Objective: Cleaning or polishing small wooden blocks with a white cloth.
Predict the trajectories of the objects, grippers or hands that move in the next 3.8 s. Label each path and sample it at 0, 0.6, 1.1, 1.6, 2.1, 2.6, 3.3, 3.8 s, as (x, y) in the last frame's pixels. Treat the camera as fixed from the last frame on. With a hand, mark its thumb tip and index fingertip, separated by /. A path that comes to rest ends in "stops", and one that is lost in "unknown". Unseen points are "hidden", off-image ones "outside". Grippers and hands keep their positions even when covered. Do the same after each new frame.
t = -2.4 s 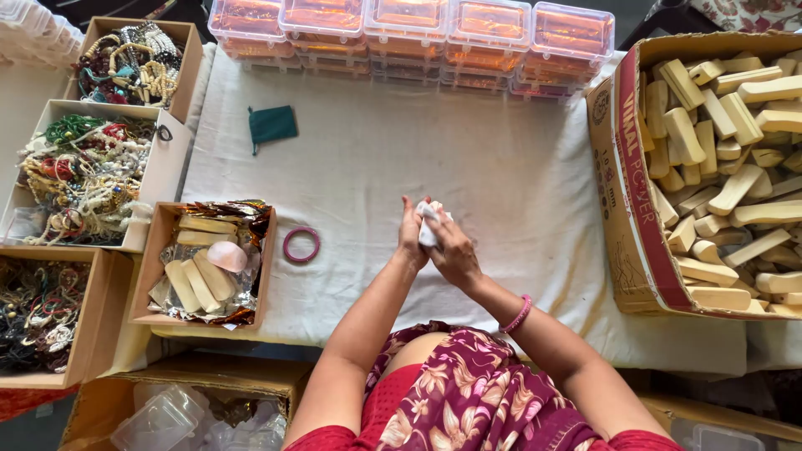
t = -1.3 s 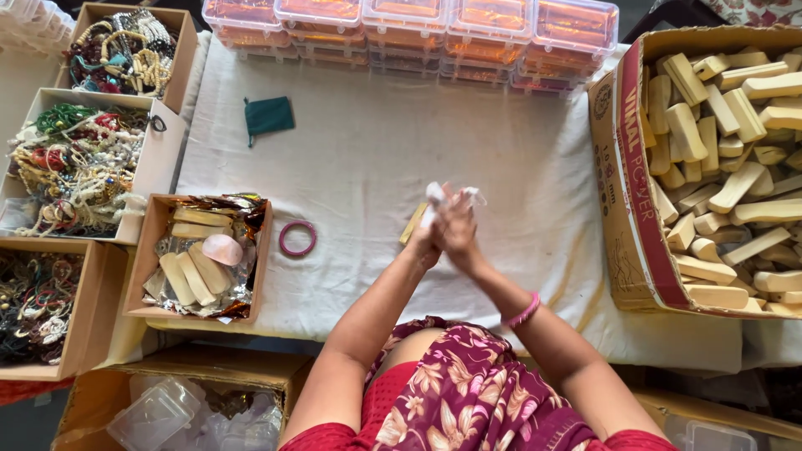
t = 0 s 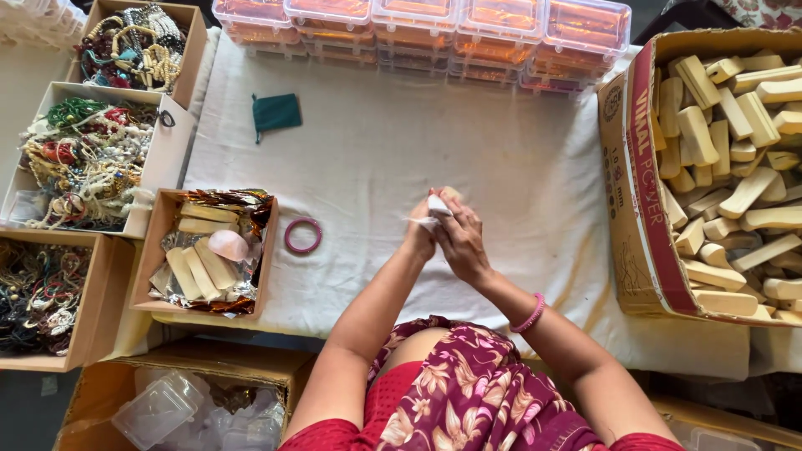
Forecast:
white cloth: (435, 209) (464, 198) (486, 191) (501, 190) (490, 204) (464, 202) (439, 209) (446, 203)
small wooden block: hidden (452, 235) (468, 232) (486, 238) (488, 241) (451, 264) hidden hidden
left hand: (432, 189)/(448, 197) (443, 191)/(466, 203) (468, 209)/(474, 211) (479, 215)/(483, 225) (470, 218)/(475, 212) (444, 219)/(457, 210) (409, 212)/(447, 205) (410, 199)/(456, 190)
right hand: (443, 219)/(445, 206) (456, 205)/(466, 181) (480, 205)/(485, 184) (496, 205)/(496, 187) (494, 198)/(489, 186) (452, 223)/(469, 195) (419, 257)/(433, 219) (436, 247)/(444, 206)

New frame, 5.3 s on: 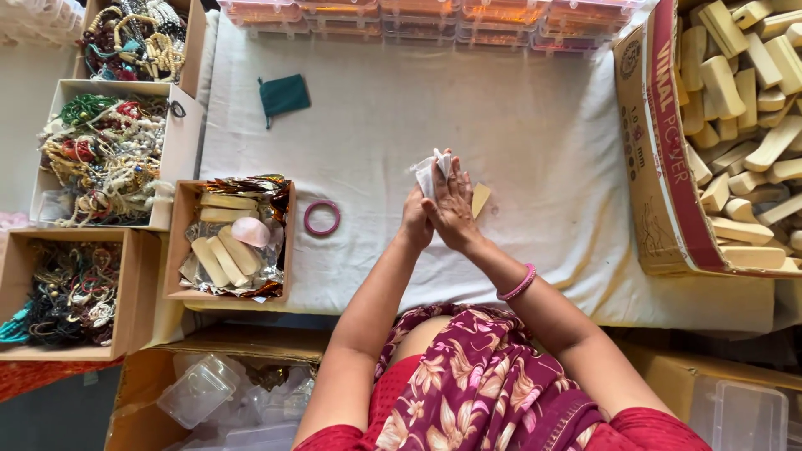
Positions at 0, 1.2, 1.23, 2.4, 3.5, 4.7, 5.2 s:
white cloth: (431, 174) (460, 183) (451, 186) (434, 189) (471, 168) (458, 173) (426, 202)
small wooden block: hidden (438, 205) (435, 208) hidden (450, 206) (447, 189) (440, 193)
left hand: (431, 176)/(443, 158) (428, 193)/(440, 187) (429, 195)/(439, 190) (431, 189)/(450, 181) (442, 181)/(461, 190) (443, 192)/(446, 176) (411, 183)/(438, 193)
right hand: (422, 203)/(437, 162) (465, 189)/(460, 185) (458, 196)/(456, 188) (427, 218)/(442, 183) (468, 174)/(473, 168) (463, 189)/(468, 169) (443, 211)/(430, 199)

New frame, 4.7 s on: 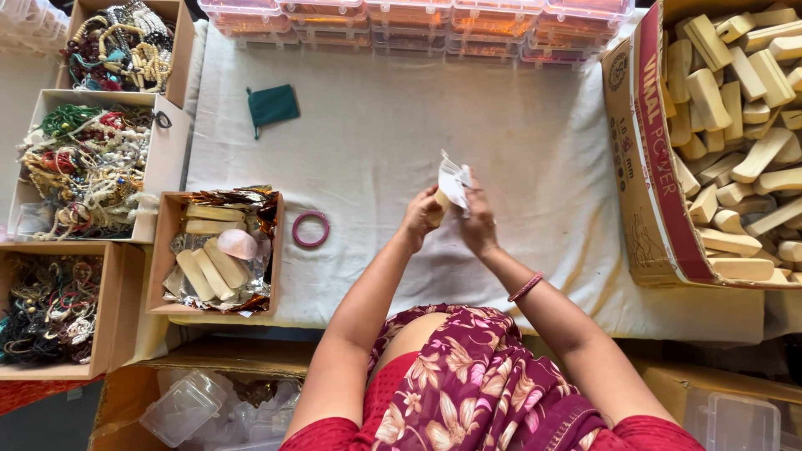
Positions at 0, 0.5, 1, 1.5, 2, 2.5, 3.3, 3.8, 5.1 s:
white cloth: (452, 182) (421, 212) (422, 203) (420, 210) (415, 219) (431, 196) (416, 218) (422, 207) (411, 214)
small wooden block: (441, 200) (437, 206) (421, 224) (429, 217) (435, 209) (424, 222) (435, 208) (428, 218) (429, 205)
left hand: (438, 201)/(441, 185) (406, 193)/(433, 201) (397, 196)/(428, 211) (398, 196)/(429, 209) (399, 197)/(425, 216) (403, 195)/(429, 207) (402, 196)/(431, 208) (400, 196)/(427, 211) (393, 198)/(424, 204)
right hand: (458, 198)/(462, 177) (439, 221)/(425, 209) (435, 220)/(423, 211) (439, 224)/(433, 209) (431, 233)/(419, 219) (440, 218)/(433, 203) (433, 227)/(423, 216) (433, 224)/(424, 217) (424, 233)/(412, 221)

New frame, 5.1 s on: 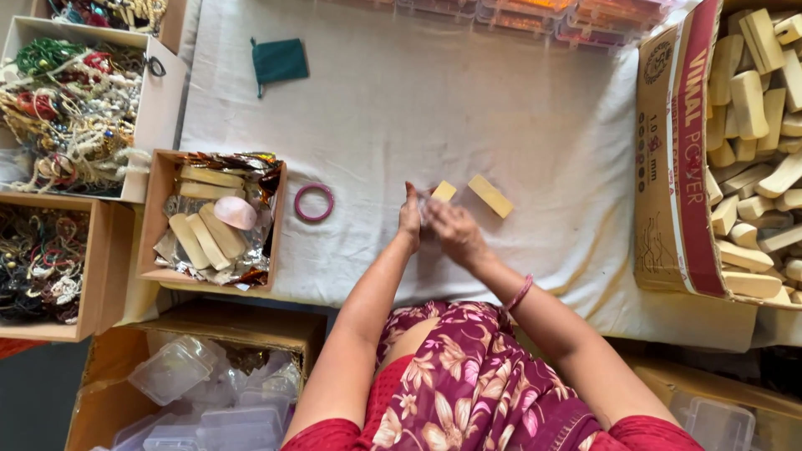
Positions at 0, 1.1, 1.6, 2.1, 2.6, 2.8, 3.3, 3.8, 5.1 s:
white cloth: (426, 204) (475, 176) (482, 188) (457, 197) (472, 170) (459, 181) (451, 190) (483, 189) (487, 164)
small wooden block: (490, 195) hidden (471, 187) (469, 181) (469, 181) (469, 181) (469, 181) (476, 210) hidden
small wooden block: (442, 193) (465, 210) (455, 185) (454, 193) (454, 201) (451, 211) (455, 202) (458, 193) (467, 215)
left hand: (406, 182)/(436, 190) (459, 191)/(453, 174) (464, 192)/(462, 179) (446, 185)/(460, 173) (451, 174)/(465, 180) (459, 188)/(461, 179) (451, 182)/(470, 185) (467, 207)/(463, 188) (476, 182)/(488, 180)
right hand: (437, 227)/(426, 212) (483, 196)/(480, 178) (470, 205)/(486, 185) (442, 238)/(451, 196) (464, 213)/(467, 188) (478, 211)/(476, 190) (461, 223)/(460, 199) (493, 185)/(491, 179) (480, 175)/(484, 154)

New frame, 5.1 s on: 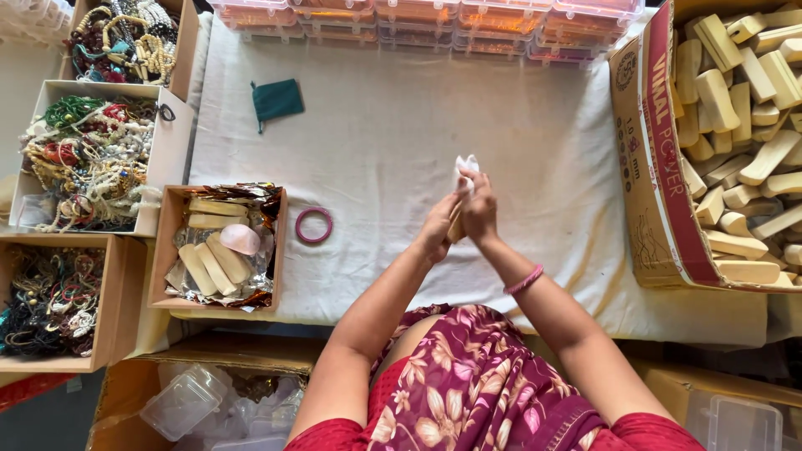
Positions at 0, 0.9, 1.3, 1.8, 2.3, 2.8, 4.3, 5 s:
white cloth: (466, 173) (429, 191) (445, 185) (457, 200) (458, 195) (469, 194) (482, 191) (441, 193)
small wooden block: (455, 224) (453, 190) (436, 208) (440, 206) (453, 187) (445, 191) (457, 202) (415, 196)
left hand: (458, 191)/(471, 189) (417, 181)/(448, 180) (433, 189)/(438, 182) (432, 192)/(447, 193) (449, 189)/(452, 186) (431, 327)/(424, 311) (447, 211)/(443, 191) (414, 187)/(408, 182)
right hand: (460, 183)/(463, 165) (446, 208)/(438, 191) (458, 191)/(455, 181) (469, 187)/(463, 184) (471, 187)/(455, 184) (470, 198)/(467, 183) (491, 192)/(490, 182) (446, 208)/(446, 198)

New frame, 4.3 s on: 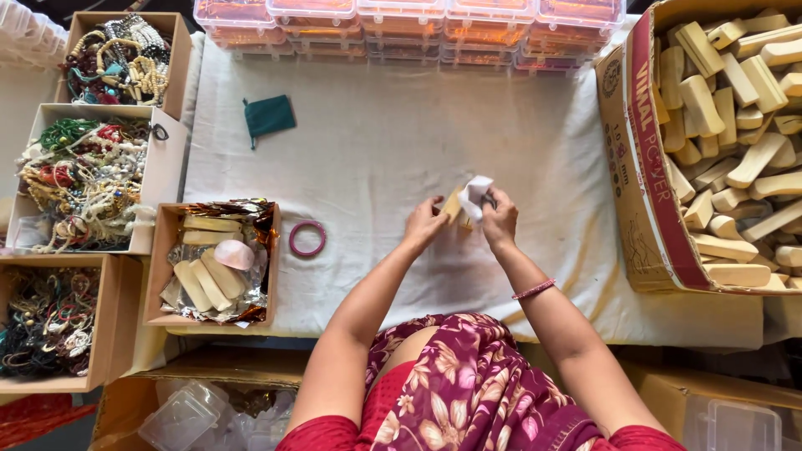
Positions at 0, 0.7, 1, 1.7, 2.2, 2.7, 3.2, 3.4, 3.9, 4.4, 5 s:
white cloth: (475, 195) (434, 198) (434, 185) (432, 199) (408, 221) (429, 226) (429, 218) (446, 197) (473, 187) (458, 203) (462, 205)
small wooden block: (467, 223) (467, 223) (467, 223) (467, 223) (467, 223) (467, 223) (467, 223) (467, 223) (458, 212) (441, 225) (447, 237)
small wooden block: (451, 207) (409, 202) (444, 233) (435, 234) (436, 209) (451, 207) (446, 208) (435, 231) (438, 224) (436, 199) (433, 202)
left hand: (442, 216)/(437, 196) (408, 193)/(401, 188) (440, 209)/(448, 202) (423, 202)/(443, 207) (417, 207)/(430, 200) (427, 205)/(440, 199) (423, 203)/(438, 197) (427, 205)/(445, 211) (438, 212)/(447, 210) (441, 213)/(439, 205) (452, 218)/(444, 210)
right hand: (484, 196)/(482, 186) (438, 212)/(439, 203) (445, 180)/(454, 155) (445, 196)/(444, 184) (412, 236)/(419, 210) (427, 235)/(425, 213) (414, 257)/(412, 227) (442, 211)/(440, 198) (470, 184)/(470, 175) (456, 210)/(465, 189) (457, 218)/(467, 208)

